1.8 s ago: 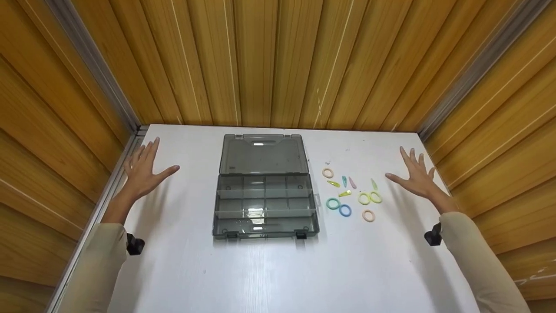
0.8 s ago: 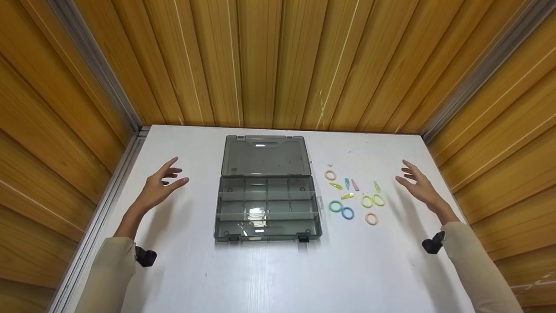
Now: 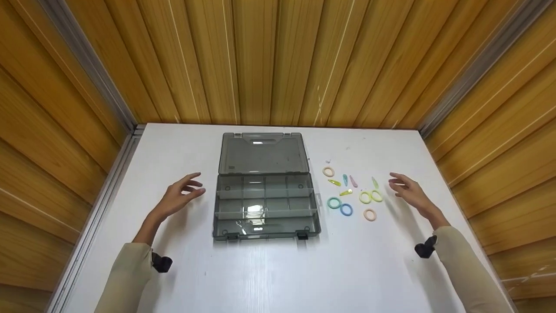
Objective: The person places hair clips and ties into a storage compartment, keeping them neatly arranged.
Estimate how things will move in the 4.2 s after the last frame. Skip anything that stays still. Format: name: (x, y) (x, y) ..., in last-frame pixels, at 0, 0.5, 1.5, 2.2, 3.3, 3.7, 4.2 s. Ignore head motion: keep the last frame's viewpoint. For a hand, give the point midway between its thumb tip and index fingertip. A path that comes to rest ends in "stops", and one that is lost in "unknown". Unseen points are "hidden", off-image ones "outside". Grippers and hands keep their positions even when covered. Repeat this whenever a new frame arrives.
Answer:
yellow hair tie: (376, 197) (376, 197) (376, 197) (378, 196) (358, 179) (343, 175) (324, 175)
left hand: (207, 185) (218, 196) (222, 200) stops
right hand: (395, 181) (392, 189) (384, 196) (387, 195) (367, 177) (353, 174) (333, 175)

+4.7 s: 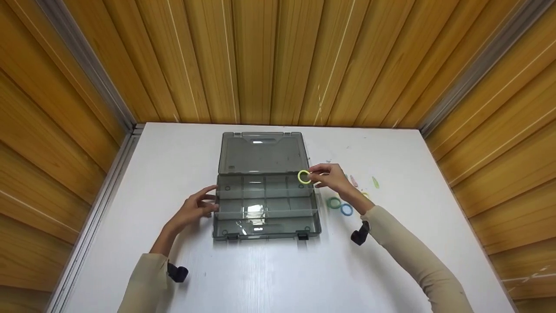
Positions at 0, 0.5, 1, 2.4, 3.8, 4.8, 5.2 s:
yellow hair tie: (304, 177) (280, 184) (257, 196) (229, 206) stops
right hand: (313, 177) (289, 184) (266, 197) (238, 206) (319, 164) (389, 178) (389, 186)

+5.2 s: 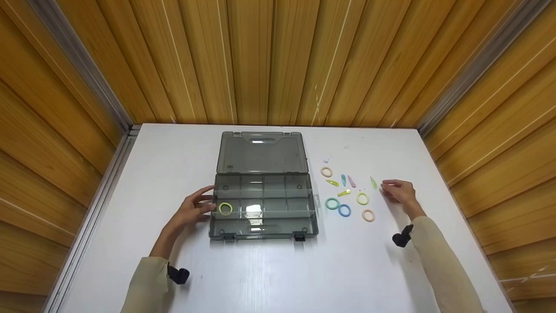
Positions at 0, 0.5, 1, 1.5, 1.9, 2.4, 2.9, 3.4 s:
yellow hair tie: (362, 198) (362, 198) (364, 200) (364, 197) (358, 192) (345, 189) (324, 189) (300, 190)
right hand: (387, 187) (374, 195) (370, 198) (372, 195) (367, 190) (354, 188) (332, 187) (310, 190)

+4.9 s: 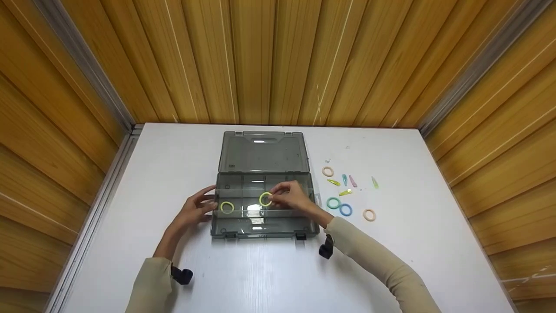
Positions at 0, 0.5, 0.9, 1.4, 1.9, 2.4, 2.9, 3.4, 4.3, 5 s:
yellow hair tie: (266, 199) (259, 203) (256, 205) (246, 206) (242, 207) stops
right hand: (274, 199) (268, 203) (264, 205) (256, 207) (253, 208) (256, 205) (285, 190) (332, 182) (385, 203) (381, 211)

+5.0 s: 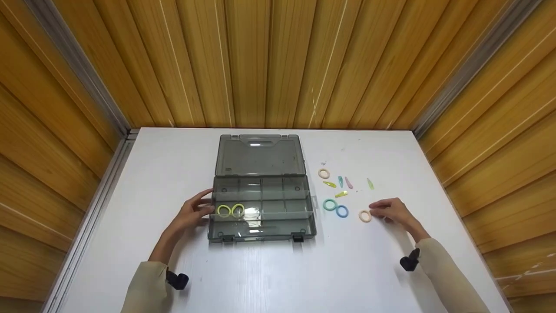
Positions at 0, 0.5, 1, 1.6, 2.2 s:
peach hair tie: (365, 217) (363, 218) (363, 217) (361, 213) (343, 196)
right hand: (377, 212) (372, 214) (366, 214) (366, 211) (349, 195)

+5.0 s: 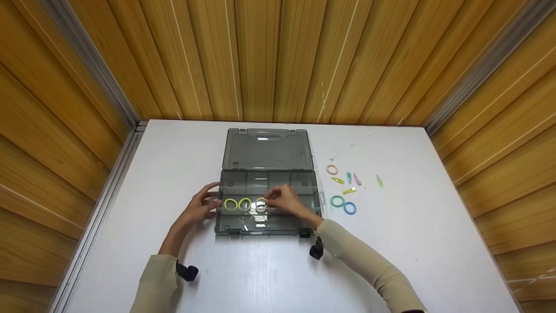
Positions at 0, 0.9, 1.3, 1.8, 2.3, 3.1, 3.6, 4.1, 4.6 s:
blue hair tie: (349, 208) (349, 208) (349, 208) (349, 208) (349, 208) (350, 209) (349, 203) (330, 190) (300, 191)
right hand: (270, 204) (280, 200) (308, 187) (350, 189) (357, 205) (357, 208) (355, 201) (335, 189) (308, 190)

